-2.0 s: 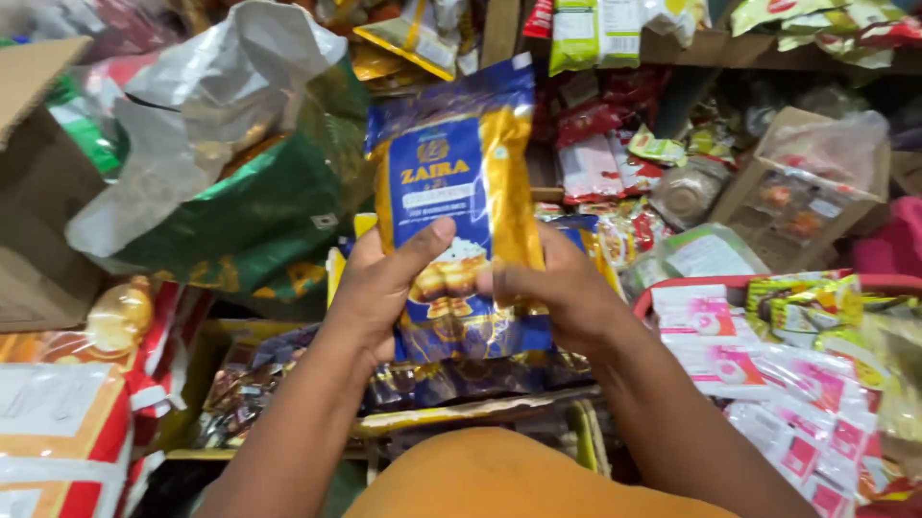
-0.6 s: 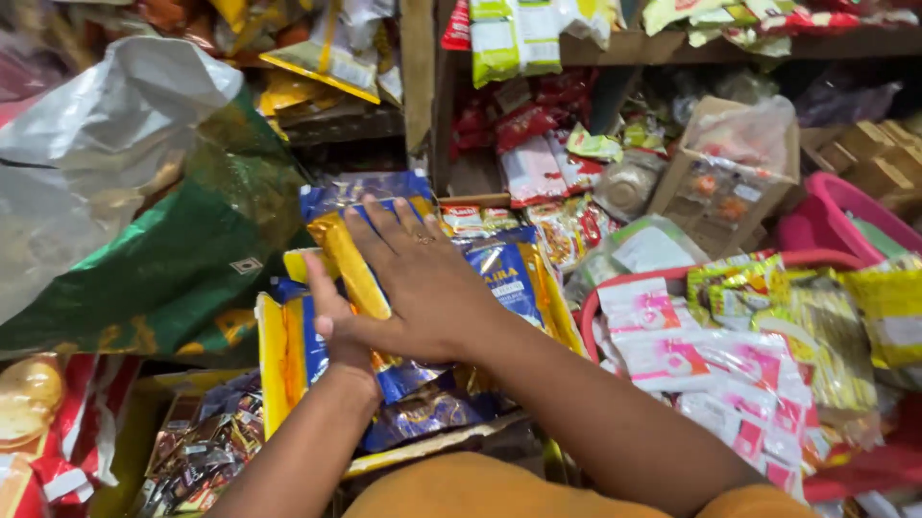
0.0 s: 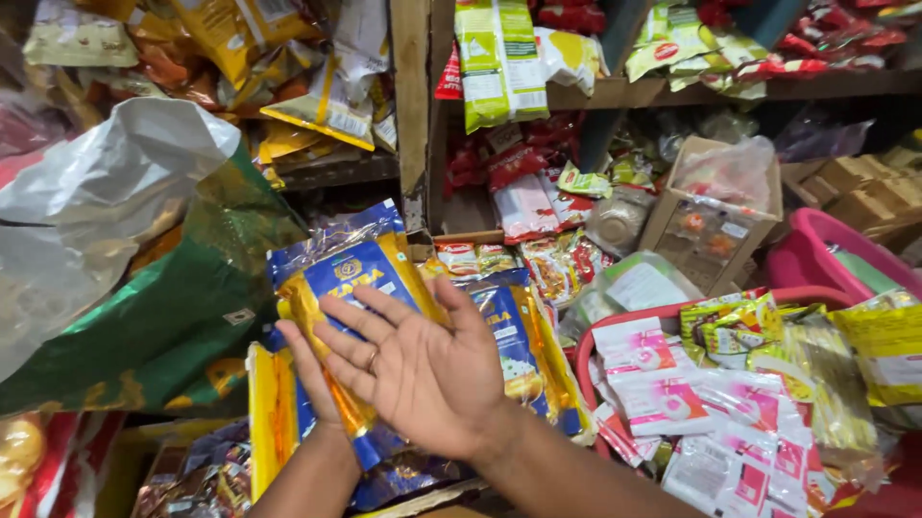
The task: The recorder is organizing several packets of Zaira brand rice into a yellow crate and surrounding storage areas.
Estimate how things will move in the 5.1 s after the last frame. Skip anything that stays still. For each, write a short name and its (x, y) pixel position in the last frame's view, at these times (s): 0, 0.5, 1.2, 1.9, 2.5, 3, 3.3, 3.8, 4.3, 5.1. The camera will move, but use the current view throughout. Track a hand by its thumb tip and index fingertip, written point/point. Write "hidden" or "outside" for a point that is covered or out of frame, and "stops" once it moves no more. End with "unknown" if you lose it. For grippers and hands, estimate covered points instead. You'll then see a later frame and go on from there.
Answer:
blue and gold Zaira rice packet: (363, 317) (387, 316) (382, 343) (422, 338) (431, 336) (444, 328) (429, 333) (426, 372) (352, 388) (322, 427)
left hand: (284, 326)/(350, 290) (312, 320)/(383, 277) (264, 364)/(366, 285) (311, 334)/(398, 309) (322, 327)/(410, 315) (320, 317)/(396, 336) (396, 370)/(445, 341) (438, 441)/(416, 366) (346, 465)/(328, 381) (367, 455)/(304, 380)
right hand: (449, 271)/(351, 291) (305, 423)/(323, 297) (306, 422)/(351, 288) (295, 511)/(281, 344) outside/(255, 443) (319, 498)/(323, 462) (494, 345)/(516, 303) (453, 378)/(440, 387) (393, 406)/(389, 380) (362, 454)/(381, 436)

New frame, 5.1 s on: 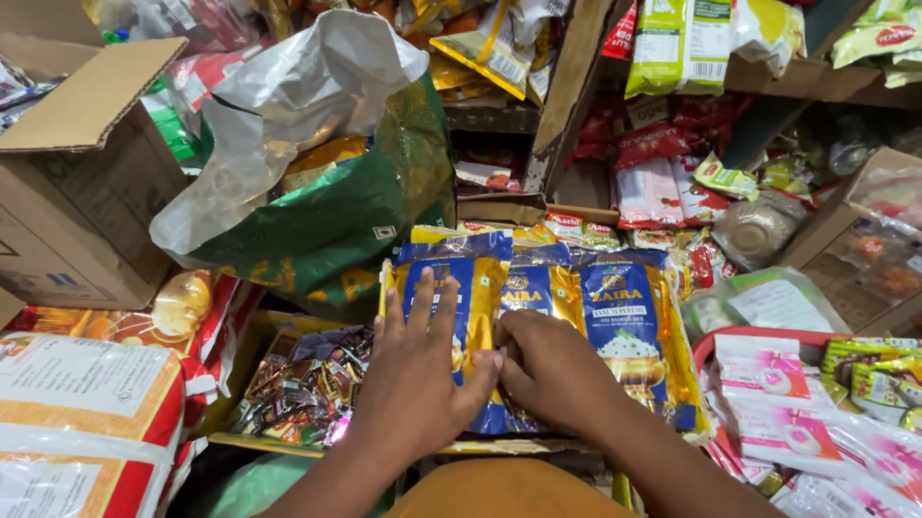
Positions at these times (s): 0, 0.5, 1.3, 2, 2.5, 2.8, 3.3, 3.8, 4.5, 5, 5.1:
blue and gold Zaira rice packet: hidden hidden hidden hidden (282, 207) (267, 161) (358, 304) (472, 319) (501, 312) (541, 300) (549, 337)
green and silver plastic sack: (317, 173) (317, 173) (319, 182) (318, 174) (319, 172) (335, 143) (344, 159) stops
left hand: (494, 362)/(444, 280) (507, 376)/(452, 285) (387, 43)/(376, 40) (257, 103)/(253, 100) (259, 212)/(253, 213) (197, 166)/(182, 177) (256, 389)/(264, 345) (536, 421)/(543, 415) (525, 490)/(514, 465) (551, 308)/(563, 273) (501, 267)/(549, 266)
right hand: (487, 361)/(505, 351) (482, 354)/(512, 341) (483, 324)/(509, 320) (508, 306)/(504, 309) (485, 332)/(506, 328) (482, 344)/(507, 330) (518, 308)/(520, 339) (569, 295)/(499, 318) (585, 377)/(528, 310) (611, 474)/(617, 336) (683, 441)/(673, 383)

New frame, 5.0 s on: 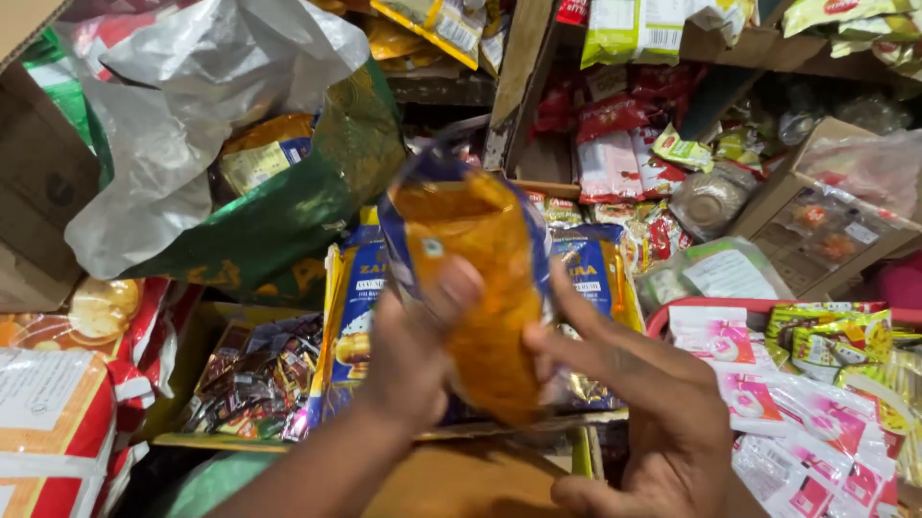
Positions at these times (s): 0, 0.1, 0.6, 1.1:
blue and gold Zaira rice packet: (473, 288) (483, 328) (557, 315) (493, 301)
left hand: (480, 299)/(500, 254) (425, 254)/(484, 247) (468, 246)/(441, 199) (528, 321)/(502, 254)
right hand: (547, 471)/(553, 324) (623, 427)/(618, 361) (558, 364)/(555, 299) (555, 416)/(529, 323)

